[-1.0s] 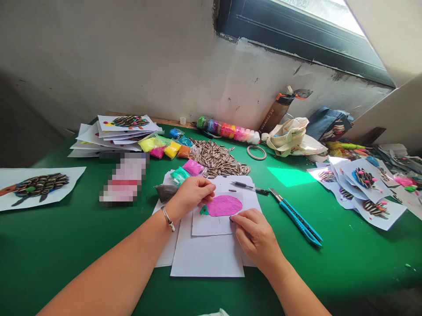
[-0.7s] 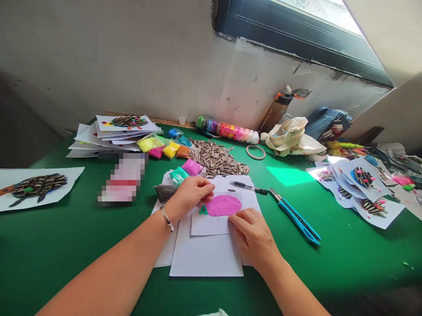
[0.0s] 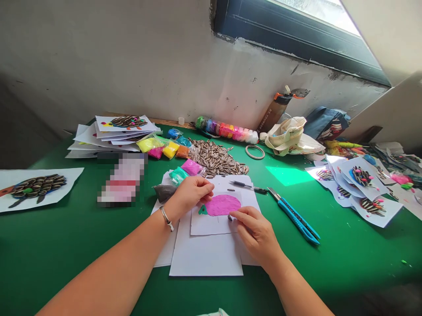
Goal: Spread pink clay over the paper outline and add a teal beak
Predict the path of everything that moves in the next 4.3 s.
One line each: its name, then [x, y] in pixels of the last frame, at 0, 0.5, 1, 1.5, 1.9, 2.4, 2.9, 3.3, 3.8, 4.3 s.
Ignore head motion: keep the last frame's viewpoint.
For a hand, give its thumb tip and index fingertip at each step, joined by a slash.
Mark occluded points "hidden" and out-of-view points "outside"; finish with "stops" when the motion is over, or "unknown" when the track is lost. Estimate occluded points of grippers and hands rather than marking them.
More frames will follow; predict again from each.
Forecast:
right hand: [239, 222]/[228, 216] [235, 225]/[225, 220] [237, 231]/[228, 223] [238, 231]/[226, 223] [236, 228]/[227, 218] [237, 228]/[228, 217] [234, 227]/[229, 214] [235, 226]/[229, 213] [236, 229]/[228, 223] [237, 230]/[227, 224]

